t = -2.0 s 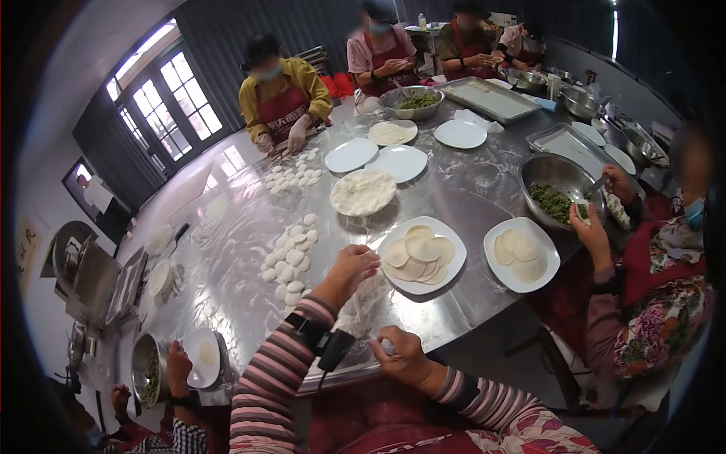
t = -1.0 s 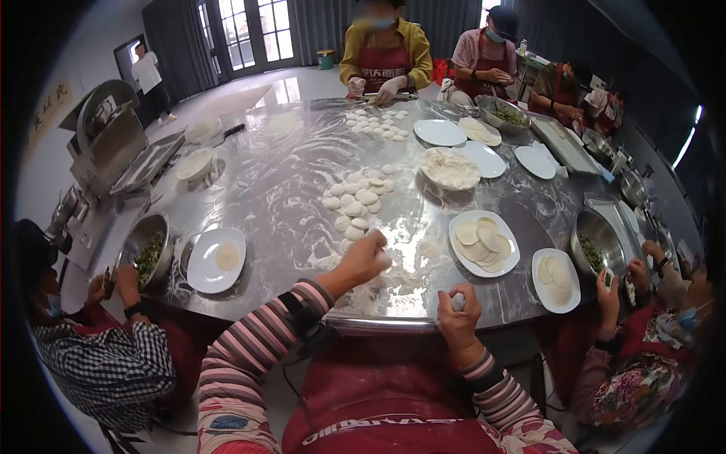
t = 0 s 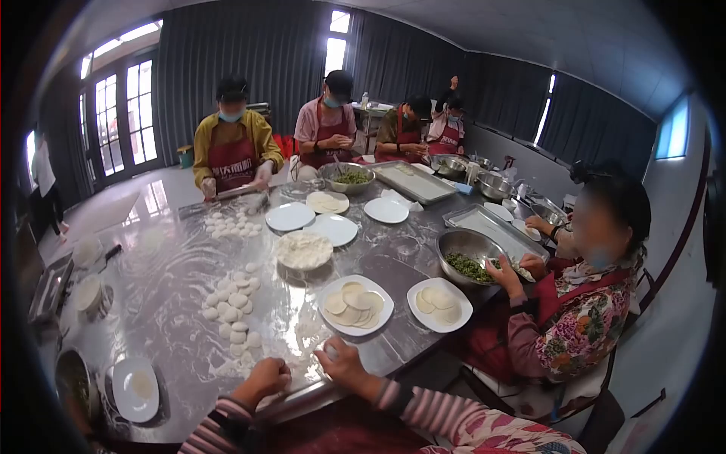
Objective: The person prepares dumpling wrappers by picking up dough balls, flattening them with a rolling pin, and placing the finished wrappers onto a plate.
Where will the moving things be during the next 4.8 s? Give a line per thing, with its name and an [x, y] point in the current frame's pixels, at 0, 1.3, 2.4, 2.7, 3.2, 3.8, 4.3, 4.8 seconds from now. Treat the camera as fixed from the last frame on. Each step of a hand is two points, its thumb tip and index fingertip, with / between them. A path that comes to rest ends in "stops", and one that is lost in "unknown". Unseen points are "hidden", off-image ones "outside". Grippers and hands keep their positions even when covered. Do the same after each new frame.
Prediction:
white dough piece: hidden [301, 367] [304, 373] [306, 375] [307, 380] [305, 373] [311, 365] [368, 304]
left hand: [289, 378]/[286, 377] [296, 374]/[291, 374] [295, 374]/[292, 371] [298, 369]/[294, 368] [295, 372]/[294, 369] [295, 374]/[293, 371] [314, 353]/[312, 351] [296, 302]/[293, 301]
right hand: [317, 356]/[320, 351] [313, 338]/[320, 331] [320, 342]/[324, 343] [326, 349]/[332, 347] [327, 352]/[337, 351] [316, 336]/[324, 336] [331, 361]/[340, 357] [333, 362]/[341, 357]

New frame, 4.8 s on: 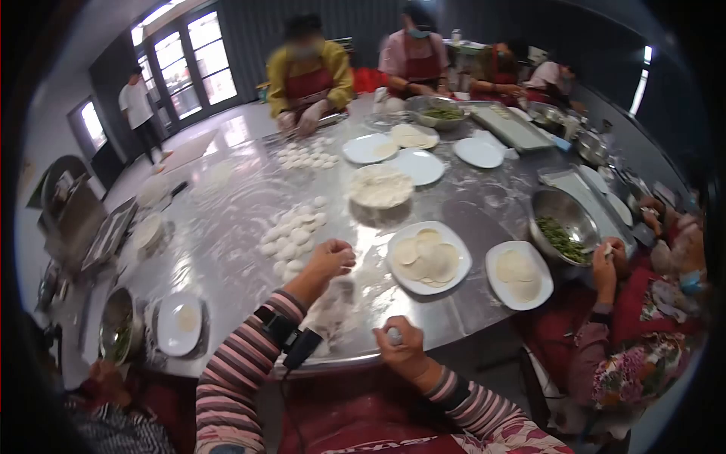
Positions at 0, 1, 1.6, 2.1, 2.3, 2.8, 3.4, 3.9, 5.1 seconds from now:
metal rolling pin with upright handle: [338, 363] [331, 356] [332, 344] [334, 358] [330, 346] [327, 340] [336, 360] [332, 363] [329, 344]
white dough piece: hidden [323, 335] [329, 337] [335, 339] [336, 335] [338, 324] [337, 338] [336, 339] [335, 329]
left hand: [352, 251]/[351, 249] [327, 329]/[325, 319] [342, 327]/[339, 324] [333, 327]/[334, 324] [338, 329]/[339, 327] [339, 323]/[339, 320] [337, 329]/[339, 325] [333, 329]/[336, 325] [332, 327]/[332, 324]
right hand: [377, 330]/[387, 328] [373, 312]/[382, 311] [363, 292]/[369, 291] [374, 309]/[382, 310] [362, 291]/[371, 291] [356, 283]/[364, 282] [375, 314]/[384, 314] [374, 312]/[383, 313] [361, 291]/[369, 290]

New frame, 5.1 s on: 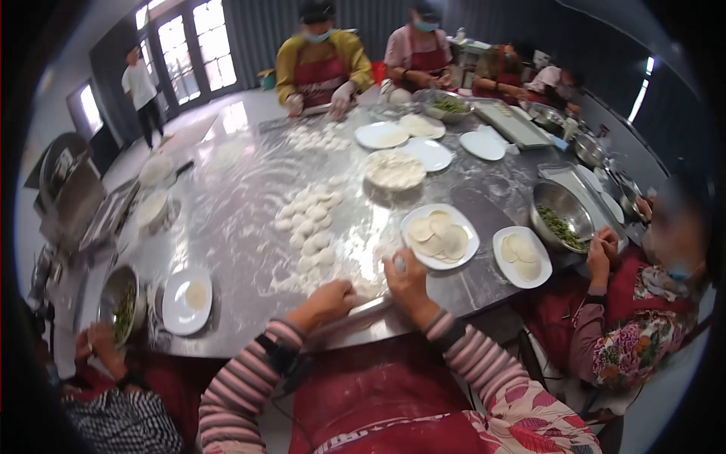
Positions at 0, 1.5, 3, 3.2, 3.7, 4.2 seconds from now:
metal rolling pin with upright handle: [354, 313] [356, 334] [353, 315] [355, 331] [352, 315] [353, 309]
white dough piece: [358, 300] [431, 226] stops
white dough piece: hidden [350, 293] [369, 294] [368, 311] [367, 297] [371, 290]
left hand: [352, 299]/[351, 297] [351, 289]/[345, 279] [362, 296]/[361, 295] [357, 303]/[355, 301] [358, 300]/[357, 296] [364, 293]/[363, 290]
right hand: [386, 261]/[395, 259] [400, 294]/[411, 294] [386, 256]/[395, 257] [397, 282]/[408, 281] [386, 260]/[396, 259] [382, 254]/[391, 252]

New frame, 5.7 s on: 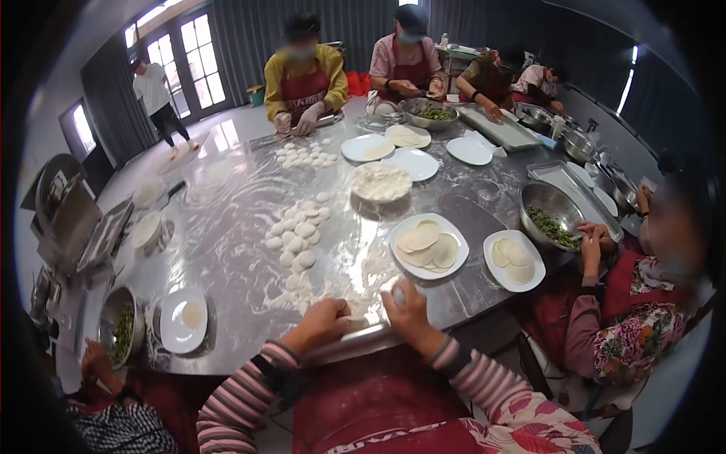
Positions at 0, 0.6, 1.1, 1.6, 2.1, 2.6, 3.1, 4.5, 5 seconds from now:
metal rolling pin with upright handle: [352, 338] [364, 345] [334, 350] [337, 344] [337, 346] [335, 347] [336, 348] [340, 332] [347, 348]
white dough piece: [353, 323] [418, 238] stops
thin round dumpling wrapper: [192, 314] [192, 314] [192, 314] [195, 314] [188, 317] [166, 336] [163, 337] [184, 342] [184, 342]
white rounded square plate: [184, 320] [184, 320] [184, 320] [184, 320] [184, 320] [184, 320] [183, 320] [203, 327] [203, 327]
left hand: [349, 320]/[344, 318] [413, 236]/[410, 236] [219, 331]/[212, 322] [185, 315]/[177, 315] [176, 315]/[172, 314] [154, 332]/[150, 334] [212, 341]/[210, 338] [339, 317]/[339, 317] [338, 319]/[337, 316]
right hand: [383, 297]/[388, 296] [395, 323]/[404, 318] [392, 298]/[398, 299] [395, 293]/[402, 295] [393, 294]/[400, 296] [390, 292]/[397, 295] [395, 297]/[402, 296] [376, 279]/[383, 278] [385, 296]/[395, 294]

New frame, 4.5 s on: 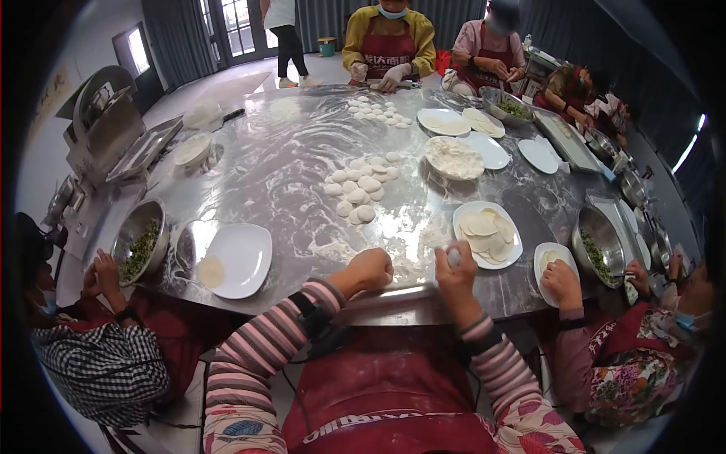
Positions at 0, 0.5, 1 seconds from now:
metal rolling pin with upright handle: [388, 297] [390, 316] [393, 307]
right hand: [439, 252]/[447, 254] [444, 273]/[454, 273] [441, 261]/[451, 261]

